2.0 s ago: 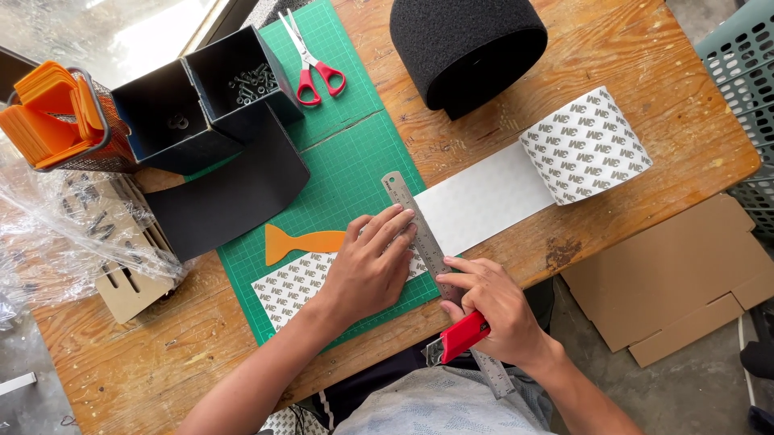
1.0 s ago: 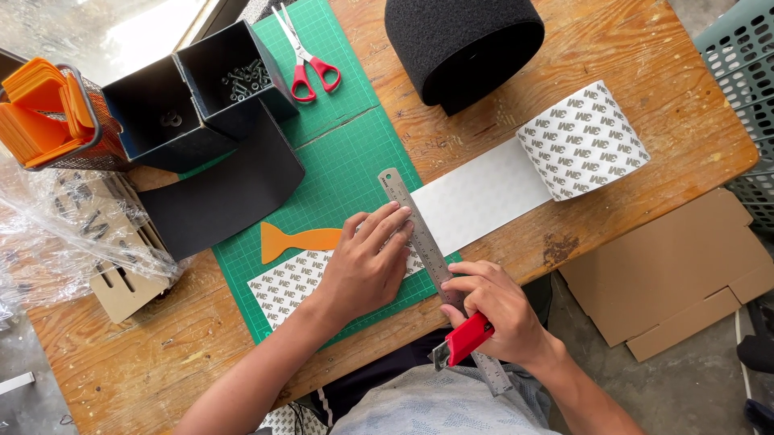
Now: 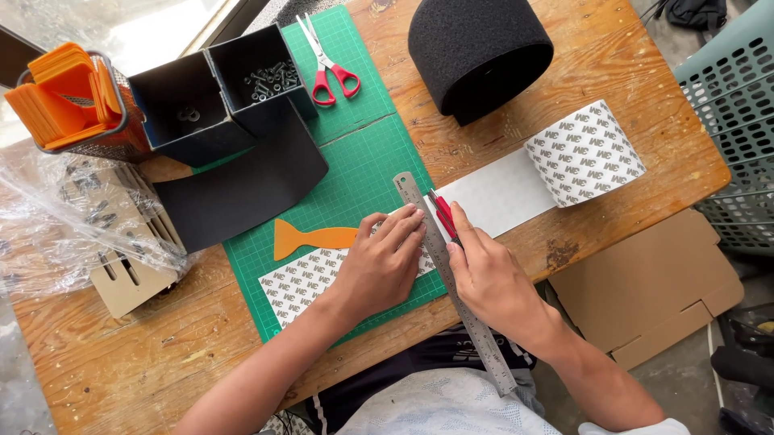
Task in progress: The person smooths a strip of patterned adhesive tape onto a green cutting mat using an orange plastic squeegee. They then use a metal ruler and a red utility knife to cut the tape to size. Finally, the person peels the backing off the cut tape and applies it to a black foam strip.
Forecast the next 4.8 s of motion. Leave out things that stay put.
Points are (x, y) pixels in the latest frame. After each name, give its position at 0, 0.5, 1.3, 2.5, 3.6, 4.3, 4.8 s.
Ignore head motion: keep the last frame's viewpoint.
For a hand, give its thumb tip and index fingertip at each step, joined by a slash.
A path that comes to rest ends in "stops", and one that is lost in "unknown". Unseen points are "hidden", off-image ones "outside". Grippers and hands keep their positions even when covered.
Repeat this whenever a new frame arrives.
metal ruler: (452, 284) (447, 288) (444, 286) (453, 305) (459, 287) (404, 85) (418, 100)
red utility knife: (446, 220) (437, 221) (456, 267) (411, 112) (419, 130) stops
left hand: (420, 250)/(429, 230) (417, 251)/(426, 231) (416, 255)/(420, 234) (414, 253)/(421, 237) (398, 276)/(387, 276) (411, 256)/(418, 242) (412, 257)/(420, 241)
right hand: (450, 243)/(445, 199) (442, 250)/(444, 205) (462, 310)/(465, 266) (422, 149)/(436, 112) (501, 364)/(505, 337) (433, 147)/(440, 130) (466, 155)/(454, 135)

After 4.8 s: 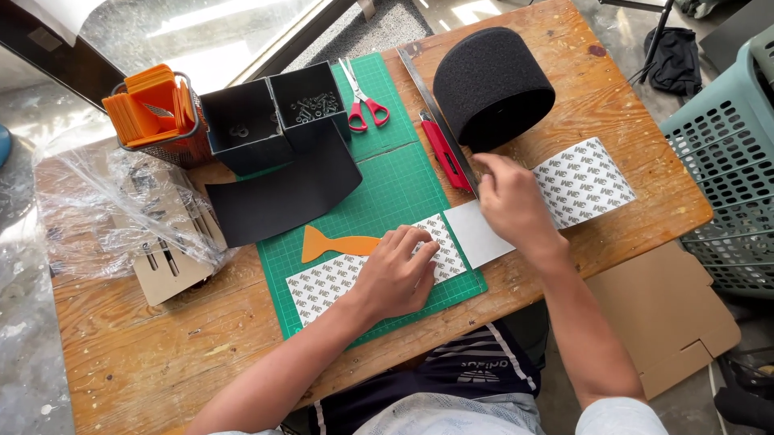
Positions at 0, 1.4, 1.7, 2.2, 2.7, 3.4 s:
metal ruler: (439, 121) (439, 121) (439, 121) (444, 135) (444, 142) (427, 117)
left hand: (430, 265)/(438, 250) (431, 265)/(439, 249) (432, 266)/(439, 250) (439, 279)/(459, 264) stops
right hand: (482, 176)/(471, 160) (476, 218)/(497, 206) (474, 211)/(491, 203) (474, 208)/(493, 216) (476, 203)/(482, 203) (460, 170)/(461, 164)

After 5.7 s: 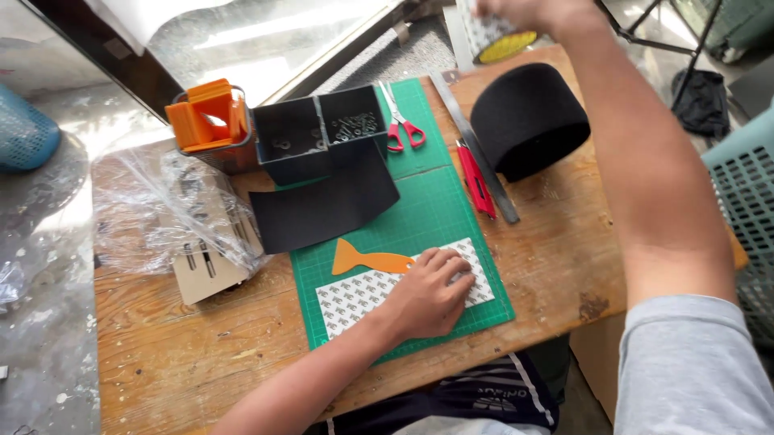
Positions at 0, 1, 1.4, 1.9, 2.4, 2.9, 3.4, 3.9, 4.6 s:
roll of patterned adhesive tape: (498, 27) (473, 64) (489, 76) stops
strip of patterned adhesive tape: (382, 294) (382, 294) (382, 294) (382, 294) (442, 300) (409, 296) (414, 308) (364, 302) (333, 322)
orange plastic squeegee: (371, 260) (371, 260) (371, 260) (371, 260) (371, 260) (350, 251) (417, 180) (433, 161) (433, 161)
left hand: (470, 290)/(469, 282) (465, 291)/(467, 281) (464, 288)/(465, 259) (458, 290)/(462, 253) (448, 285)/(455, 245) (369, 288)/(389, 270) (447, 204)/(453, 211) (459, 266)/(449, 251) (431, 288)/(430, 276)
right hand: (470, 17)/(480, 37) (457, 54)/(501, 50) (514, 224)/(527, 223) (482, 247)/(489, 251) (484, 274)/(482, 275) (486, 278)/(484, 277) (489, 290)/(487, 290) (473, 282)/(465, 283) (454, 325)/(451, 326)

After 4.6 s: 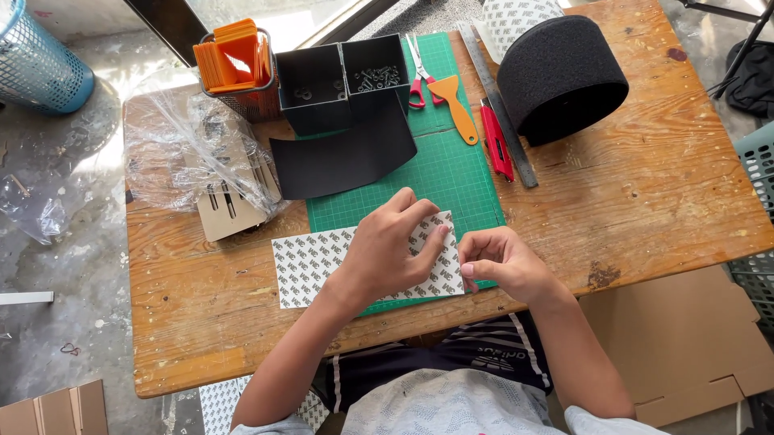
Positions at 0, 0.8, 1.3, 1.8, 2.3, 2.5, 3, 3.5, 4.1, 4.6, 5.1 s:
strip of patterned adhesive tape: (345, 260) (344, 262) (348, 261) (352, 262) (376, 246) (374, 247) (369, 250) (412, 248) (424, 238) stops
left hand: (441, 230)/(441, 220) (446, 233)/(447, 223) (447, 238)/(447, 230) (447, 238)/(449, 227) (454, 284)/(434, 296) (447, 290)/(428, 302) (442, 282)/(435, 298) (314, 275)/(310, 285) (406, 327)/(416, 308) (456, 290)/(437, 267) (352, 242)/(356, 251)
right hand: (461, 271)/(458, 273) (461, 278)/(461, 277) (455, 283)/(459, 282) (455, 278)/(458, 278) (448, 284)/(451, 284) (445, 288)/(448, 287) (451, 277)/(448, 284) (505, 242)/(505, 251) (490, 233)/(500, 248) (490, 234)/(488, 243) (507, 232)/(501, 240)

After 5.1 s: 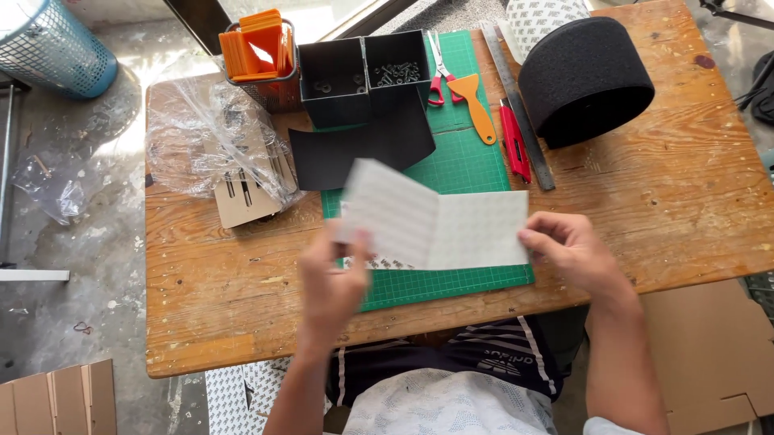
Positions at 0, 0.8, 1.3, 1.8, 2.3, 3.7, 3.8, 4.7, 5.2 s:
strip of patterned adhesive tape: (435, 231) (354, 256) (361, 261) (360, 260) (351, 254) stops
black foam strip: (363, 149) (363, 149) (363, 149) (363, 149) (397, 206) (450, 250) stops
left hand: (366, 235)/(370, 244) (332, 286)/(344, 263) (345, 276)/(347, 264) (341, 275)/(346, 266) (302, 256)/(283, 205) (339, 258)/(349, 245) (340, 259)/(352, 243) stops
right hand: (521, 234)/(515, 242) (510, 235)/(527, 249) (561, 208)/(575, 226) (455, 128)/(420, 116) (482, 136)/(482, 136) (536, 234)/(532, 229) (534, 234)/(529, 229) stops

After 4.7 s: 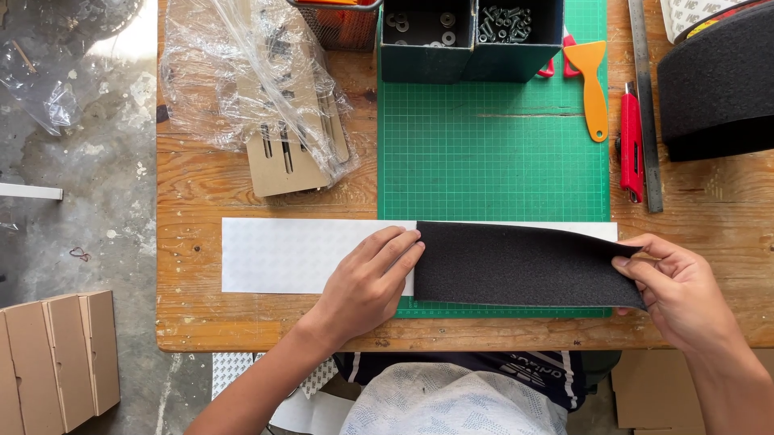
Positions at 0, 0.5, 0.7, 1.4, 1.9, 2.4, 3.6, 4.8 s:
strip of patterned adhesive tape: (409, 272) (409, 272) (409, 272) (409, 272) (409, 272) (409, 272) (409, 272) (480, 292)
black foam strip: (525, 265) (525, 265) (526, 265) (519, 261) (522, 252) (522, 253) (520, 258) (557, 281)
left hand: (401, 261)/(422, 246) (402, 261)/(422, 244) (402, 261)/(424, 244) (404, 255)/(427, 237) (409, 250)/(430, 233) (413, 254)/(430, 235) (417, 260)/(434, 238) (310, 325)/(336, 302)
right hand: (619, 259)/(613, 253) (617, 259)/(612, 252) (617, 259)/(614, 253) (610, 258)/(611, 267) (608, 249)/(616, 265) (606, 247)/(618, 265) (603, 245)/(623, 263) (669, 346)/(648, 336)

